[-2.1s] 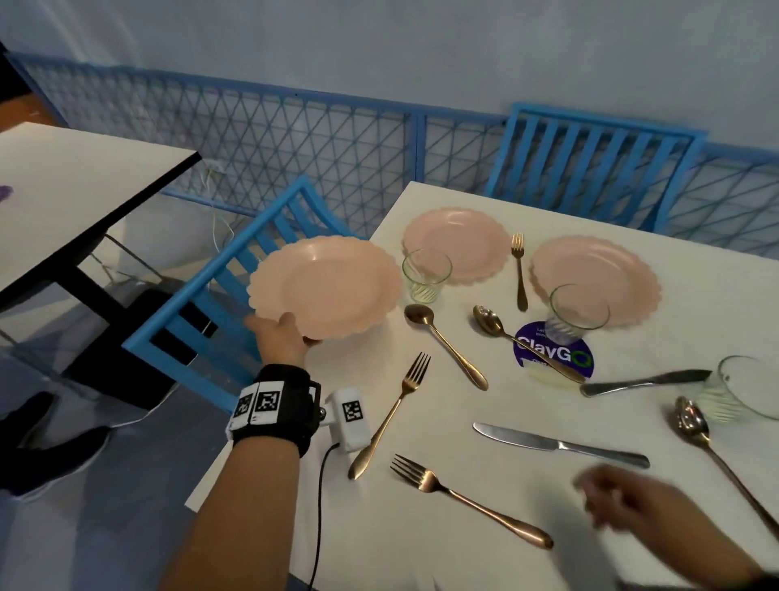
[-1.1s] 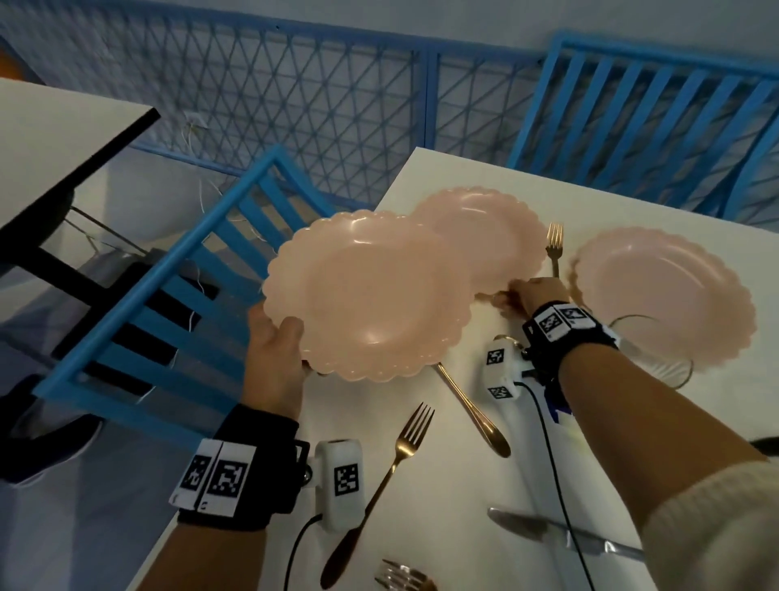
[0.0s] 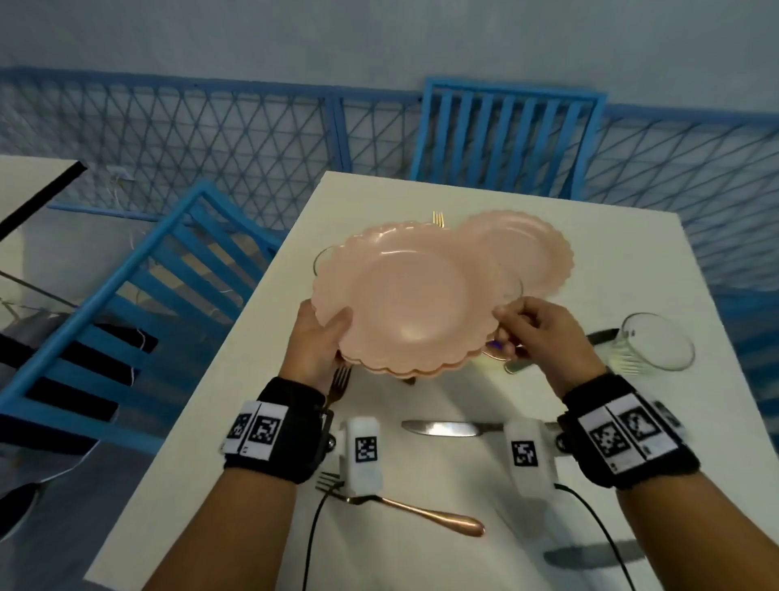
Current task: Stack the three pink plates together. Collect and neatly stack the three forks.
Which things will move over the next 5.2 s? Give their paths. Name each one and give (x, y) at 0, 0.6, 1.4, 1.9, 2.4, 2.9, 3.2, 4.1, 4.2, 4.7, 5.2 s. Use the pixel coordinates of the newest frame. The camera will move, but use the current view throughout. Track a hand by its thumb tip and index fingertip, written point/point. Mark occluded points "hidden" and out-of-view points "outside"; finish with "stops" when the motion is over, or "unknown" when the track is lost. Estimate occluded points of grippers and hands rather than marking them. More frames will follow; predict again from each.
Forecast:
pink scalloped plate: (408, 307) (433, 294) (419, 354) (334, 420) (209, 477) hidden hidden hidden hidden hidden hidden
pink scalloped plate: (409, 296) (438, 286) (422, 349) hidden hidden hidden hidden hidden hidden hidden hidden
pink scalloped plate: (514, 253) (518, 250) (514, 250) (334, 401) (213, 461) (201, 462) (208, 465) (232, 463) stops
copper fork: (338, 385) (338, 385) (338, 385) (338, 385) (338, 385) (317, 429) (328, 412) (336, 421) (336, 426) (341, 406) (351, 392)
copper fork: (399, 504) (399, 504) (399, 504) (399, 504) (399, 504) (399, 504) (399, 504) (399, 504) (399, 504) (388, 500) (441, 432)
left hand: (350, 306)/(338, 291) (384, 295)/(379, 270) (341, 337)/(352, 330) (228, 418)/(251, 402) (133, 484)/(128, 476) (104, 495)/(104, 483) (116, 495)/(116, 484) (237, 458)/(216, 427) (323, 469)/(313, 442) (335, 436)/(346, 444) (351, 421)/(365, 449)
right hand: (496, 309)/(499, 323) (545, 287)/(534, 302) (582, 308)/(590, 318) (418, 426)/(423, 390) (307, 464)/(308, 445) (313, 421)/(323, 410) (326, 404)/(334, 402) (334, 411)/(348, 404) (334, 413)/(350, 407) (395, 511)/(395, 480) (431, 430)/(438, 431)

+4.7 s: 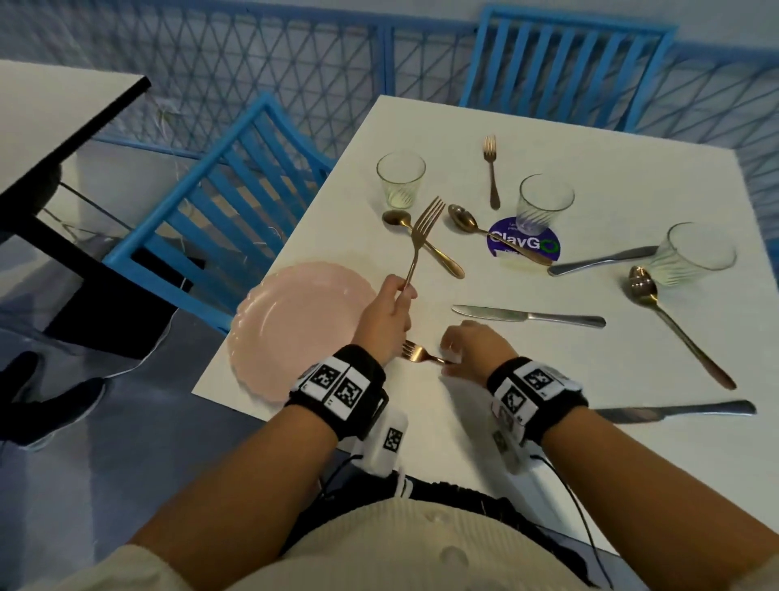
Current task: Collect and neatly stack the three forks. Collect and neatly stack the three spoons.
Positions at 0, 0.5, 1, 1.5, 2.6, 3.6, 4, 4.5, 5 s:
copper fork: (415, 256) (419, 247) (451, 200) (430, 168) (436, 228) (399, 358) (398, 357) (377, 408) (377, 408)
copper fork: (438, 359) (492, 301) (482, 198) (450, 154) (436, 214) (408, 362) (407, 361) (394, 403) (394, 403)
copper fork: (492, 171) (492, 171) (492, 171) (489, 164) (485, 220) (415, 362) (410, 364) (420, 366) (413, 383)
left hand: (405, 286)/(414, 295) (417, 280)/(431, 298) (454, 223)/(470, 233) (430, 172)/(441, 179) (422, 228)/(436, 225) (406, 372)/(405, 372) (401, 366)/(397, 368) (428, 302)/(420, 300) (429, 234)/(429, 227)
right hand: (445, 367)/(445, 346) (483, 299)/(489, 300) (482, 195)/(479, 202) (489, 180)/(497, 174) (460, 250)/(461, 239) (410, 366)/(421, 382) (411, 369)/(417, 384) (438, 319)/(443, 332) (495, 244)/(497, 227)

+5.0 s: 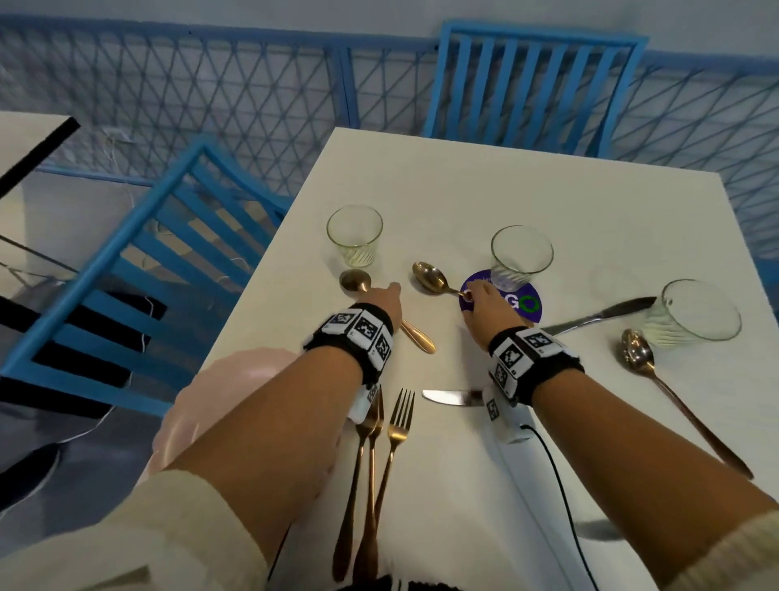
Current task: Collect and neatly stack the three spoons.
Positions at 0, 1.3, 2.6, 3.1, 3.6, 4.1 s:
copper spoon: (387, 311) (451, 342) (553, 401) (530, 409) (401, 440) (377, 475)
copper spoon: (460, 294) (477, 358) (589, 415) (564, 426) (416, 461) (384, 500)
copper spoon: (680, 401) (680, 401) (640, 383) (601, 356) (419, 437) (389, 463)
left hand: (391, 306)/(393, 292) (465, 371)/(466, 357) (570, 418)/(568, 404) (549, 424)/(543, 409) (418, 457)/(411, 439) (385, 477)/(379, 468)
right hand: (468, 310)/(469, 287) (464, 355)/(473, 356) (672, 402)/(673, 398) (612, 360)/(611, 360) (416, 442)/(424, 451) (380, 464)/(390, 477)

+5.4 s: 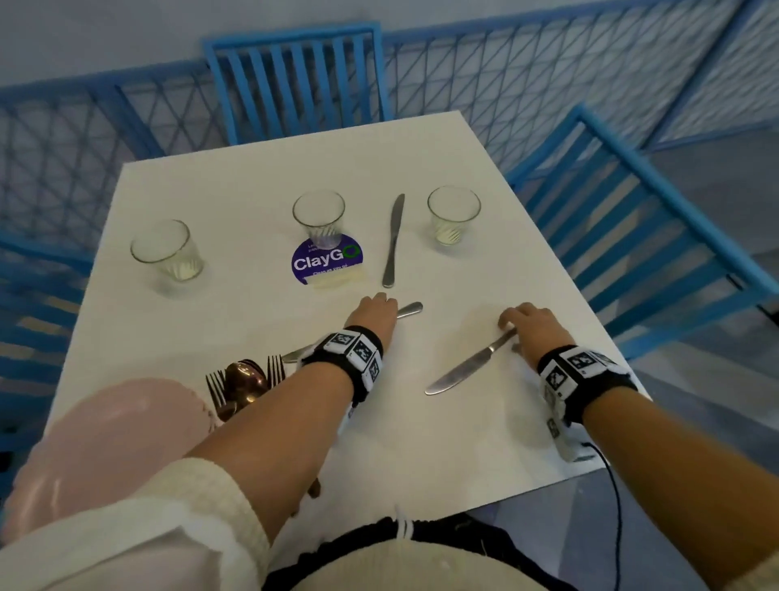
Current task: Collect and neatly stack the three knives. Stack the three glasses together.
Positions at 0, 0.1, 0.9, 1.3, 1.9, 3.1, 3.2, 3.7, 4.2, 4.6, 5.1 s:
silver knife: (359, 330) (364, 336) (332, 314) (328, 300) (324, 262) (283, 226) (284, 224) (280, 245) (269, 318) (273, 382) (292, 402)
silver knife: (393, 240) (393, 240) (393, 240) (393, 240) (393, 240) (393, 240) (388, 239) (400, 265) (355, 319) (307, 392) (303, 397)
silver knife: (482, 357) (484, 351) (465, 342) (406, 280) (259, 278) (195, 166) (197, 164) (196, 185) (199, 299) (209, 396) (237, 422)
left hand: (380, 314)/(385, 308) (382, 318)/(386, 311) (358, 317)/(366, 311) (353, 312)/(361, 309) (318, 269)/(297, 255) (293, 250)/(297, 261) (293, 250)/(297, 260) (291, 270)/(296, 278) (286, 346)/(289, 341) (293, 412)/(296, 390) (299, 422)/(292, 412)
right hand: (520, 339)/(503, 326) (514, 341)/(505, 332) (503, 349)/(501, 346) (434, 314)/(440, 313) (339, 315)/(346, 312) (363, 251)/(371, 239) (372, 258)/(381, 251) (396, 282)/(424, 259) (342, 353)/(356, 339) (304, 427)/(314, 416) (295, 410)/(315, 418)

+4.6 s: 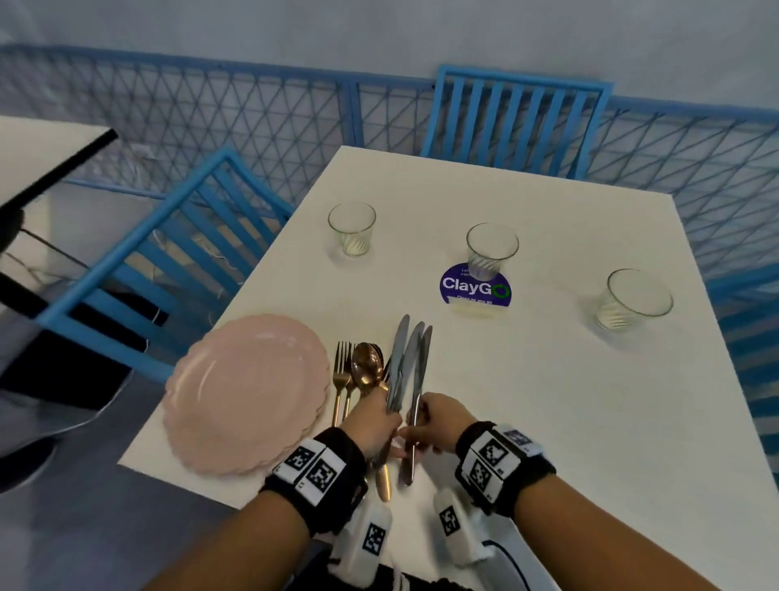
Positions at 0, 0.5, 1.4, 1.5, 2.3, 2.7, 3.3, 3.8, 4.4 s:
silver knife: (394, 378) (399, 404) (396, 394) stops
silver knife: (417, 402) (409, 404) (407, 423) stops
silver knife: (404, 378) (404, 401) hidden hidden hidden hidden hidden hidden hidden
clear ribbed glass: (353, 228) (353, 228) (353, 228) (353, 228) (367, 224) (461, 222) (522, 283) (526, 277) (510, 288)
clear ribbed glass: (491, 250) (491, 250) (491, 250) (491, 250) (485, 257) (476, 278) (520, 291) (525, 284) (509, 294)
left hand: (398, 413)/(407, 395) (396, 425)/(392, 412) (373, 230)/(330, 226) (371, 233)/(324, 228) (382, 238)/(356, 212) (476, 246)/(455, 209) (532, 327)/(512, 260) (539, 312)/(516, 265) (527, 326)/(502, 281)
right hand: (398, 431)/(415, 428) (397, 412)/(414, 429) (480, 273)/(499, 261) (478, 273)/(515, 261) (460, 274)/(501, 253) (447, 300)/(486, 265) (494, 316)/(528, 278) (583, 332)/(618, 335) (603, 301)/(655, 291)

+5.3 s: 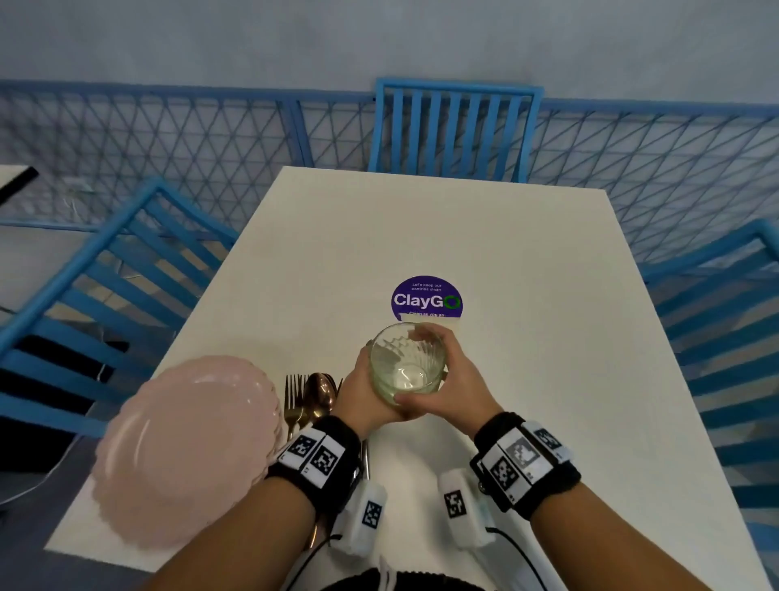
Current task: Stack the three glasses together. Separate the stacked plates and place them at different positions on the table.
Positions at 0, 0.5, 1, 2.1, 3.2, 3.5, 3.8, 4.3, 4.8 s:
pink scalloped plate: hidden hidden hidden hidden (332, 270) (336, 260) (413, 265) (601, 285) (597, 338)
pink scalloped plate: (189, 448) (189, 448) (189, 448) (324, 297) (254, 309) stops
left hand: (430, 413)/(391, 350) (378, 408)/(357, 346) (129, 431)/(99, 403) (236, 307)/(234, 300) (201, 332)/(187, 329) (214, 258)/(245, 270) (323, 260)/(348, 252) (415, 244)/(413, 244) (405, 245)/(408, 239)
right hand: (395, 401)/(411, 330) (388, 393)/(431, 331) (275, 428)/(284, 413) (352, 297)/(332, 291) (369, 287)/(379, 282) (383, 284)/(390, 274) (470, 295)/(483, 277) (673, 337)/(669, 330) (629, 387)/(633, 390)

